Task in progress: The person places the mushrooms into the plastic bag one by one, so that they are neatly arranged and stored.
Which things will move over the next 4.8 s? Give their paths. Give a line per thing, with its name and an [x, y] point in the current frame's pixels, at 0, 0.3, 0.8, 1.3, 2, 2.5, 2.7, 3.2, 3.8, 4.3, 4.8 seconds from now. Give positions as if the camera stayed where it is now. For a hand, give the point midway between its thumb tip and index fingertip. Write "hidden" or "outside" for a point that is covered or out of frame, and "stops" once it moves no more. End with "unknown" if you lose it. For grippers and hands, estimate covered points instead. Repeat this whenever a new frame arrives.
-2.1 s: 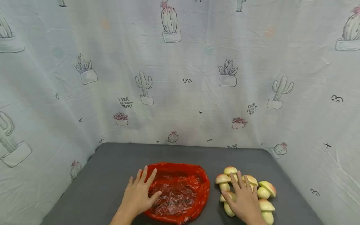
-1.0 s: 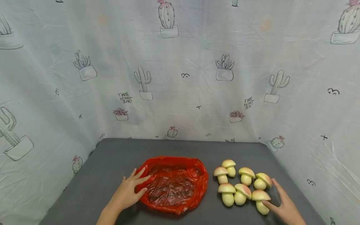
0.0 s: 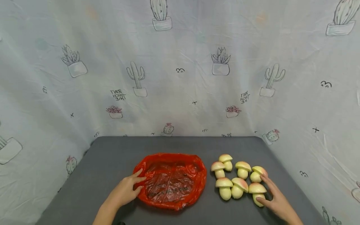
pale yellow toy mushroom with pink-tinted cap: [258, 193] [258, 193] [258, 193] [258, 193] [261, 189] [244, 177] [233, 173] [207, 167] [182, 165] [161, 169] [154, 171]
right hand: [258, 188] [257, 190] [256, 192] [256, 193] [261, 187] [245, 174] [234, 171] [206, 166] [181, 164] [158, 167] [150, 169]

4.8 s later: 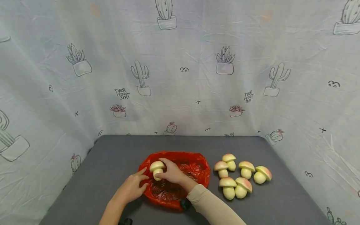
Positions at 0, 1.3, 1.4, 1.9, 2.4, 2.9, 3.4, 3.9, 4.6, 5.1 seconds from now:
right hand: [154, 168] [157, 166] [159, 164] [171, 163] [191, 164] [233, 161] [272, 162] [273, 169] [266, 171] [262, 172]

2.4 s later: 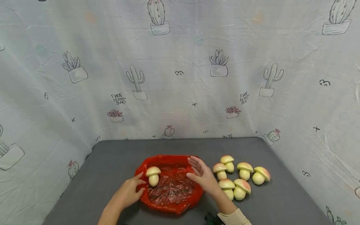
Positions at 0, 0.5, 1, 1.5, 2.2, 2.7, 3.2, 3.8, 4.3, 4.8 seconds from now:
pale yellow toy mushroom with pink-tinted cap: [260, 175] [260, 175] [260, 175] [260, 175] [260, 175] [259, 175] [259, 175] [262, 166] [247, 156] [226, 156]
right hand: [188, 166] [229, 162] [269, 162] [270, 169] [263, 171] [260, 172] [260, 174] [262, 164] [246, 155] [224, 156]

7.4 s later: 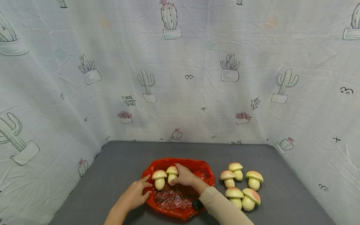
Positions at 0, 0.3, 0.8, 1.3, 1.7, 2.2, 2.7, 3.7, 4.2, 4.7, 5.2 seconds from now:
right hand: [169, 173] [171, 172] [177, 170] [190, 166] [205, 162] [233, 168] [249, 187] [247, 195] stops

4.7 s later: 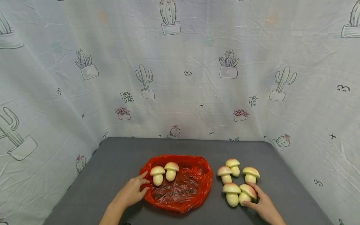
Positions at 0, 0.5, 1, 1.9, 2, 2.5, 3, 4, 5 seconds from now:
pale yellow toy mushroom with pink-tinted cap: [246, 194] [247, 195] [250, 195] [235, 182] [230, 181] [210, 180] [196, 175] [185, 171] [184, 171]
right hand: [244, 192] [244, 193] [248, 192] [233, 180] [228, 179] [207, 178] [192, 173] [181, 169] [182, 170]

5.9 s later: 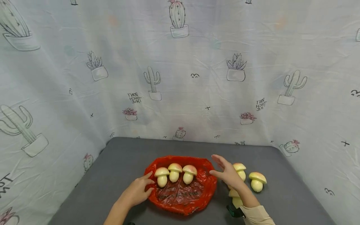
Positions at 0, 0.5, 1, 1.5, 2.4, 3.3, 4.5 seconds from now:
pale yellow toy mushroom with pink-tinted cap: [258, 181] [258, 181] [258, 181] [257, 180] [256, 178] [231, 169] [203, 174]
right hand: [210, 164] [245, 166] [258, 174] [256, 178] [257, 178] [229, 169] [201, 174]

